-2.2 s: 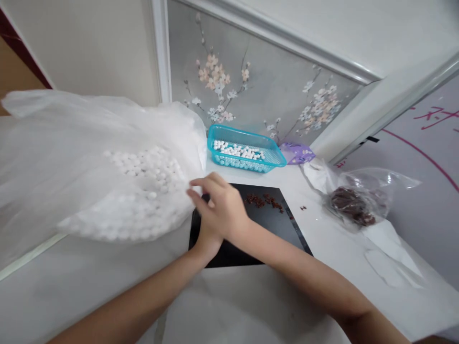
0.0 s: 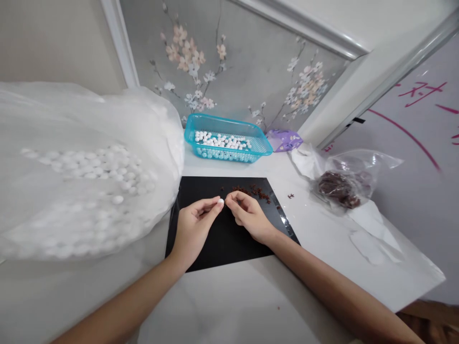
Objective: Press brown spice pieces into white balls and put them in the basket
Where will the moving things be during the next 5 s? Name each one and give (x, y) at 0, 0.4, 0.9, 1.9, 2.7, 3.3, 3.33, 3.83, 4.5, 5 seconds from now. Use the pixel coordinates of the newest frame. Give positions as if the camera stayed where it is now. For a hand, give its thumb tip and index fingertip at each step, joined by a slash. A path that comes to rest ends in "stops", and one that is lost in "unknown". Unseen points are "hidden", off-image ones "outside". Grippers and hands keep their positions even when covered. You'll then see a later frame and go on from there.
small white ball: (221, 202) (222, 202) (223, 203) (222, 201) (227, 204) (225, 203) (225, 203) (229, 207) (240, 165) hidden
left hand: (225, 204)/(222, 199) (226, 205)/(224, 200) (227, 205)/(225, 200) (225, 203)/(223, 199) (228, 207)/(228, 203) (226, 201)/(226, 204) (226, 201)/(226, 205) (230, 206)/(231, 215) (220, 197)/(226, 201) (217, 200)/(225, 208)
right hand: (227, 199)/(228, 206) (227, 200)/(228, 207) (227, 201)/(229, 207) (230, 195)/(233, 202) (231, 203)/(234, 210) (233, 203)/(231, 201) (232, 203)/(230, 202) (228, 213)/(233, 212) (241, 169)/(240, 162) (163, 143)/(165, 141)

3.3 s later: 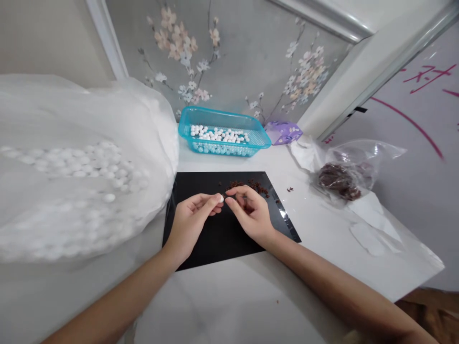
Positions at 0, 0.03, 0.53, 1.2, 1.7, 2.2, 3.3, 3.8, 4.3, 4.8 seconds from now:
small white ball: (221, 199) (221, 199) (225, 203) (236, 159) hidden hidden hidden hidden hidden hidden
small white ball: hidden hidden hidden hidden hidden (134, 160) (211, 192) stops
left hand: (221, 196)/(222, 200) (221, 196)/(222, 201) (226, 201)/(227, 210) (215, 192)/(222, 196) (213, 196)/(221, 204) unknown
right hand: (229, 198)/(227, 197) (228, 199)/(227, 198) (224, 209)/(229, 207) (236, 163)/(235, 156) (151, 137)/(154, 135) (135, 167)/(137, 162) (225, 183)/(224, 186) (222, 188)/(222, 189) (218, 190)/(218, 193) (218, 191)/(219, 195)

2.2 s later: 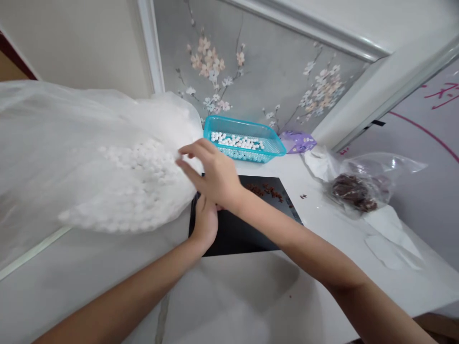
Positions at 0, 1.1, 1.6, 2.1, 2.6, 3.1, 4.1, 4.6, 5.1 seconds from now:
small white ball: (177, 156) (232, 188) (233, 189) (232, 189) (233, 189) (234, 191) (232, 188) (230, 186) hidden
right hand: (179, 161)/(178, 158) (244, 182)/(243, 185) (242, 185)/(241, 187) (239, 187)/(238, 190) (239, 188)/(239, 192) (237, 189)/(238, 193) (238, 187)/(238, 190) (241, 181)/(242, 184) (223, 185)/(227, 184)

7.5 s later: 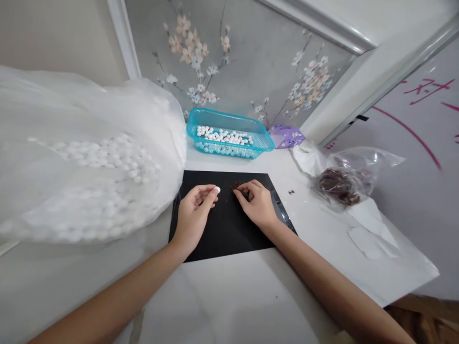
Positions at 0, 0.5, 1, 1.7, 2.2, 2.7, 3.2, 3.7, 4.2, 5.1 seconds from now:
small white ball: (217, 189) (219, 190) (219, 191) (220, 191) (224, 195) (228, 198) (228, 197) (229, 199) (230, 197) hidden
brown spice piece: hidden hidden hidden (234, 189) (234, 191) (234, 193) (231, 197) (231, 199) hidden hidden
left hand: (219, 190)/(218, 189) (221, 189)/(219, 189) (221, 190)/(218, 190) (222, 192)/(218, 190) (229, 199)/(225, 195) (233, 200)/(229, 198) (232, 199)/(229, 195) (231, 201)/(229, 199) (233, 200)/(231, 197) (213, 190)/(219, 194)
right hand: (236, 190)/(237, 191) (236, 191)/(233, 194) (237, 190)/(232, 191) (235, 191)/(234, 190) (237, 194)/(241, 188) (240, 198)/(243, 192) (235, 204)/(236, 193) (232, 206)/(236, 197) (232, 206)/(239, 193) (227, 128)/(234, 120)

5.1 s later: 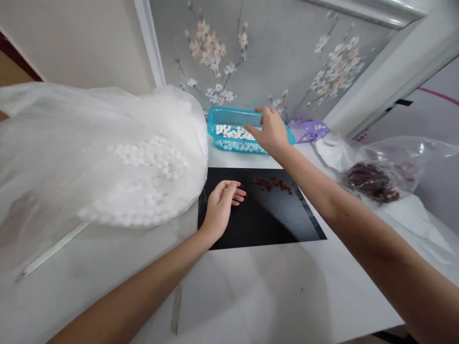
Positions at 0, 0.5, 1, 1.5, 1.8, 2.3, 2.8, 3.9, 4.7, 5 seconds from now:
small white ball: hidden hidden hidden (255, 181) (251, 186) (250, 183) (257, 190) (260, 193) (261, 196) (260, 197)
brown spice piece: hidden hidden hidden hidden hidden (301, 188) (271, 183) (263, 189) hidden hidden
left hand: (236, 182)/(241, 187) (229, 187)/(233, 187) (236, 182)/(237, 190) (250, 183)/(245, 181) (254, 187)/(246, 185) (254, 185)/(244, 181) (260, 194)/(253, 187) (261, 197)/(254, 191) (263, 201)/(256, 192) (261, 201)/(254, 197)
right hand: (247, 123)/(253, 114) (181, 173)/(181, 169) (192, 159)/(192, 158) (261, 183)/(259, 183) (265, 188)/(264, 183) (310, 195)/(301, 191) (276, 185)/(271, 186) (263, 199)/(264, 194) (264, 201)/(264, 194) (263, 202)/(260, 200)

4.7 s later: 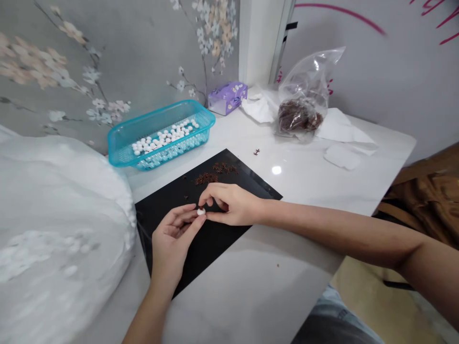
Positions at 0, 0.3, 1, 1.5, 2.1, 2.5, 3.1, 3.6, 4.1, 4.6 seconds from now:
small white ball: hidden hidden hidden hidden hidden (163, 193) (165, 209) (161, 210) (169, 208) (172, 207)
left hand: (204, 218)/(196, 209) (204, 218)/(197, 215) (176, 210)/(177, 209) (179, 217)/(175, 210) (181, 218)/(176, 210) (161, 211)/(167, 202) (162, 211)/(170, 209) (161, 211)/(166, 209) (169, 211)/(171, 204) (172, 210)/(171, 203)
right hand: (206, 216)/(202, 210) (205, 218)/(203, 217) (164, 129)/(161, 121) (64, 254)/(66, 259) (39, 278)/(48, 279) (161, 196)/(166, 193) (185, 203)/(189, 201) (184, 199)/(181, 202) (171, 203)/(179, 205) (171, 207)/(179, 208)

